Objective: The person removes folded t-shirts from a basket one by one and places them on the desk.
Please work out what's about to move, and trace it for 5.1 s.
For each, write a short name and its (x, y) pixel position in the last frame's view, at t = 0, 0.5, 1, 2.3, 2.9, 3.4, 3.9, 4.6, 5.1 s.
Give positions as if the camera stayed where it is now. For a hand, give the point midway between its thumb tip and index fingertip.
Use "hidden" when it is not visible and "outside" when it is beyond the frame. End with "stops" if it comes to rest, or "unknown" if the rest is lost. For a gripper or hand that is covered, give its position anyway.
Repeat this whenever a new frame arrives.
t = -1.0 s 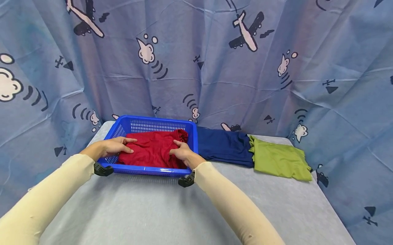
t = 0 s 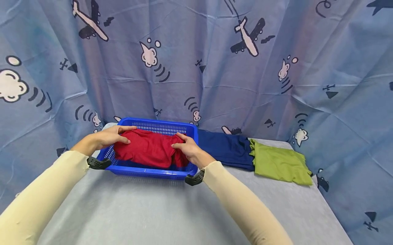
red folded t-shirt: (151, 148) (154, 141) (162, 137) (209, 142) (226, 149) (238, 160) (245, 172) (245, 188) (242, 194)
left hand: (141, 135) (142, 128) (147, 123) (188, 130) (205, 137) (220, 148) (228, 162) (226, 180) (221, 186)
right hand: (180, 139) (187, 130) (196, 125) (243, 127) (259, 136) (270, 147) (275, 159) (273, 178) (270, 190)

